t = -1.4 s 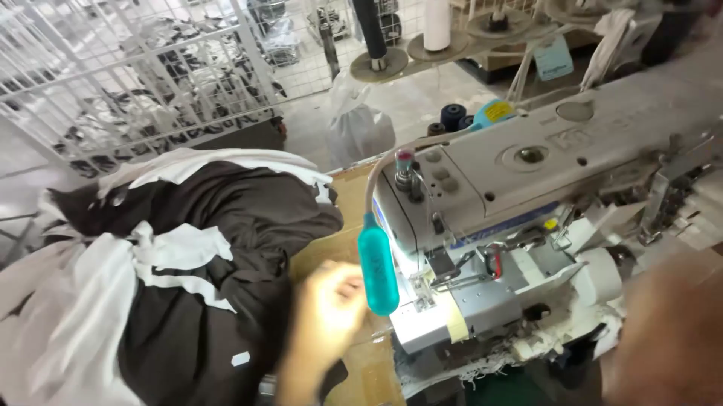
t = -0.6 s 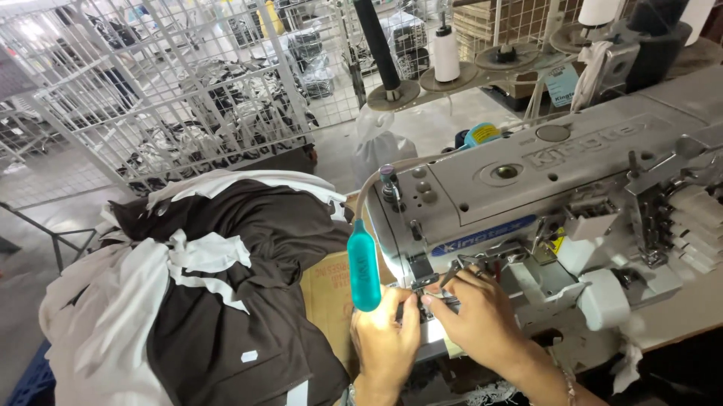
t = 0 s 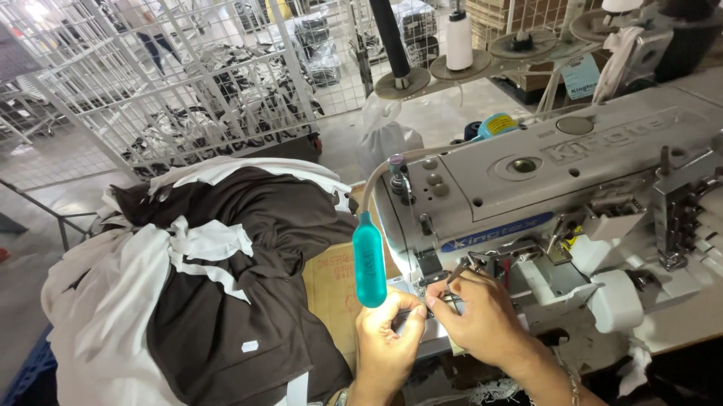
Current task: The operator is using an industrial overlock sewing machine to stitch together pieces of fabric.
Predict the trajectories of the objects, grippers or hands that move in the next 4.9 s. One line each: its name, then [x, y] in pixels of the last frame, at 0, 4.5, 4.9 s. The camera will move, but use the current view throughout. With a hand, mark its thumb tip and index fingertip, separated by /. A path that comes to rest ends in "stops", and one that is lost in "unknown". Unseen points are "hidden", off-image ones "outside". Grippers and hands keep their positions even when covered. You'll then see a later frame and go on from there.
metal tweezers: [454, 275] hidden [473, 391]
white sewing thread: [421, 304] [445, 363] [444, 351]
left hand: [422, 311]/[418, 311] outside [429, 373]/[441, 362]
right hand: [433, 299]/[439, 292] [472, 385]/[465, 389] outside/[464, 405]

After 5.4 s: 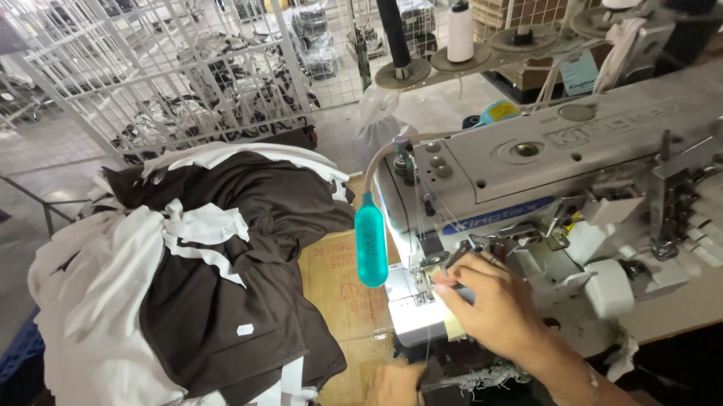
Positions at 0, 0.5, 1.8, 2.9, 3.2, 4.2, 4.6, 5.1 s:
red-handled thread snips: hidden hidden hidden [508, 266] [513, 254] [482, 321] [495, 329] [489, 359]
metal tweezers: [454, 258] [460, 260] [459, 261] [470, 277] stops
white sewing thread: [428, 344] [429, 338] hidden [430, 298] [428, 299] [445, 330] [454, 327] [450, 347]
left hand: [411, 386]/[427, 369] [374, 333]/[381, 321] [368, 320]/[360, 300] [428, 304]/[419, 303] [428, 312]/[420, 310] [478, 369]/[476, 361] [464, 350]/[462, 326] [407, 324]/[415, 317]
right hand: [445, 286]/[444, 278] [439, 291]/[445, 287] [438, 297]/[444, 295] [479, 271]/[490, 250] [512, 263]/[525, 265] [459, 327]/[450, 333] [468, 342]/[460, 345] [470, 363]/[477, 365]

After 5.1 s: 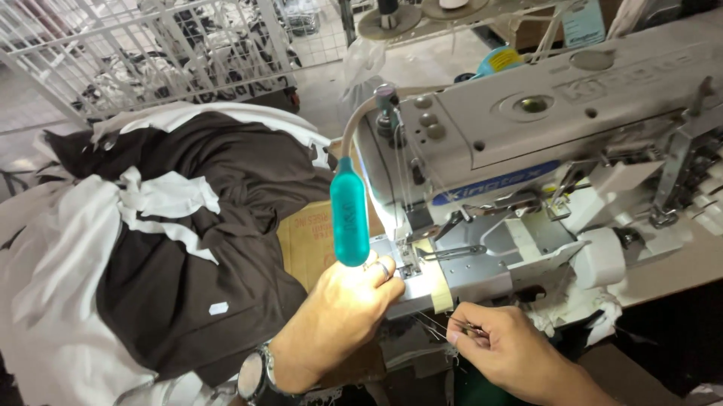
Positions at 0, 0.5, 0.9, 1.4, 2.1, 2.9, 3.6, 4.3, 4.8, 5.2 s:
red-handled thread snips: [472, 332] [459, 317] [443, 320] [484, 302] [479, 274] [444, 311] [499, 240] hidden hidden hidden
metal tweezers: [456, 251] [456, 251] [456, 251] [456, 251] [456, 251] [456, 251] [456, 251] [447, 221] [443, 227] [444, 231]
white sewing thread: [432, 324] [411, 293] [419, 297] [437, 293] [441, 296] [435, 296] [408, 272] [406, 253] hidden hidden
left hand: [385, 303]/[393, 295] [399, 303]/[397, 297] [410, 305]/[406, 298] [430, 293]/[425, 295] [436, 303]/[427, 300] [432, 298]/[426, 301] [407, 274]/[402, 277] [404, 249]/[398, 253] [405, 247]/[395, 256] [412, 241]/[413, 235]
right hand: [452, 338]/[460, 340] [446, 319]/[454, 320] [437, 320]/[453, 318] [468, 309]/[451, 305] [449, 285]/[444, 281] [453, 302]/[440, 322] [483, 254]/[485, 233] [422, 244]/[423, 237] [416, 249]/[428, 247] [419, 250]/[424, 247]

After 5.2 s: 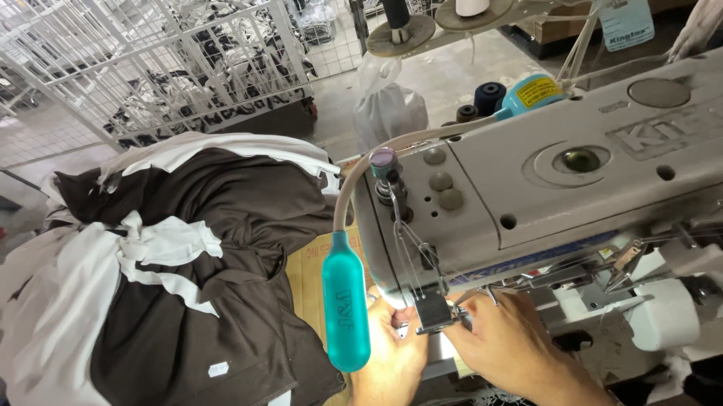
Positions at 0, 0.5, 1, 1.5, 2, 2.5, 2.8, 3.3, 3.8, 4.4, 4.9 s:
left hand: [426, 306]/[427, 299] [435, 310]/[428, 302] [430, 310]/[422, 303] [427, 308]/[416, 310] [430, 304]/[431, 300] [432, 305]/[427, 292] [425, 305]/[425, 301] [428, 304]/[420, 305] [416, 317]/[409, 303] [396, 346]/[391, 310] [407, 347]/[394, 340]
right hand: [435, 314]/[442, 306] [439, 309]/[439, 301] [438, 312]/[442, 303] [439, 316]/[446, 307] [435, 312]/[442, 302] [435, 309]/[439, 302] [434, 309]/[437, 302] [435, 311]/[438, 303] [433, 313]/[442, 304] [431, 315]/[437, 305] [420, 312]/[464, 329]

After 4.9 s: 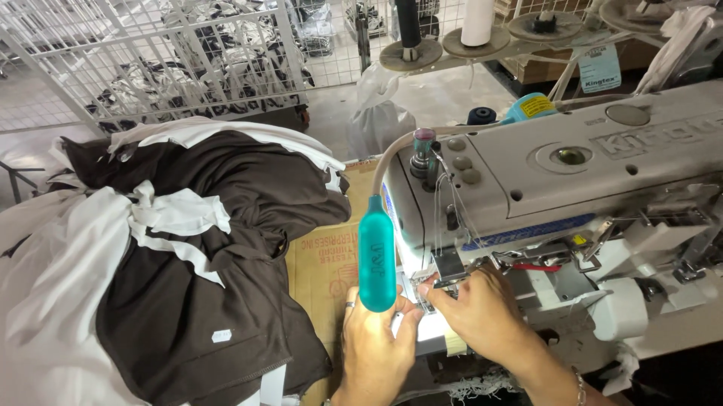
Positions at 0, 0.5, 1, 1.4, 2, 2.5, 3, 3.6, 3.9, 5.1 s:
red-handled thread snips: [535, 266] [535, 266] [535, 266] [535, 266] [535, 266] [535, 266] [535, 266] [527, 259] [501, 273] [476, 334]
metal tweezers: [465, 274] [465, 274] [471, 293] stops
white sewing thread: hidden hidden hidden [420, 305] [432, 345] [434, 341] [439, 350] [418, 310] [419, 310] [430, 323]
left hand: [418, 316]/[407, 309] [407, 316]/[398, 312] [427, 304]/[408, 291] [415, 303]/[404, 303] [440, 390]/[431, 382] [412, 360]/[417, 330] [414, 358]/[413, 348] [407, 338]/[403, 327] [410, 339]/[403, 327] [427, 329]/[417, 321]
right hand: [425, 292]/[462, 310] [442, 287]/[457, 293] [477, 269]/[466, 280] [484, 263]/[475, 274] [438, 318]/[444, 303] [438, 368]/[439, 355] [454, 364]/[463, 355] [503, 265]/[519, 257] [479, 274]/[499, 286] [454, 341]/[458, 327]

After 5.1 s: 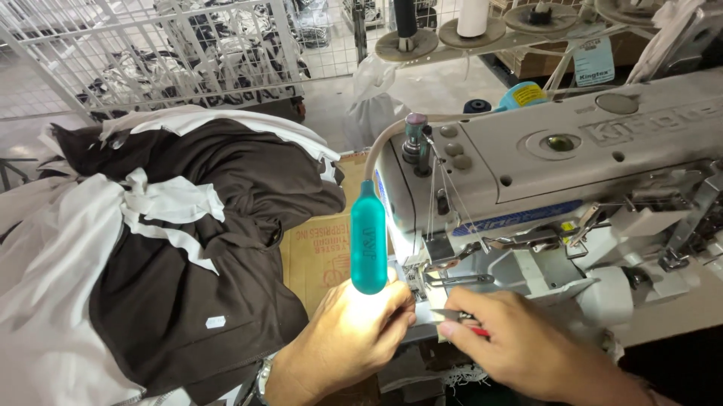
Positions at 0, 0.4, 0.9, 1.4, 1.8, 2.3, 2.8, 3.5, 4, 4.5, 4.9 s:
red-handled thread snips: [463, 321] [459, 320] [482, 331] [485, 320] [484, 330] [473, 334] [477, 332] [481, 328] [485, 322] [464, 324] [447, 327]
white sewing thread: [418, 310] [413, 317] [433, 321] [437, 323] [432, 331] [422, 325] [431, 326] [438, 327] [438, 322] [433, 317] [434, 310]
left hand: [414, 316]/[405, 308] [410, 323]/[401, 314] [429, 323]/[420, 323] [424, 325]/[416, 325] [417, 328]/[414, 324] [413, 327]/[407, 325] [424, 334]/[417, 325] [431, 330]/[425, 328] [429, 325]/[425, 323] [431, 322]/[425, 326] [431, 312]/[426, 319]
right hand: [442, 328]/[446, 315] [440, 321]/[445, 315] [451, 342]/[442, 307] [458, 329]/[464, 332] [447, 339]/[454, 342] [452, 357]/[447, 337] [454, 318]/[453, 320] [451, 328]/[453, 331] [452, 320]/[454, 328] [459, 314]/[452, 308] [458, 322]/[442, 343]

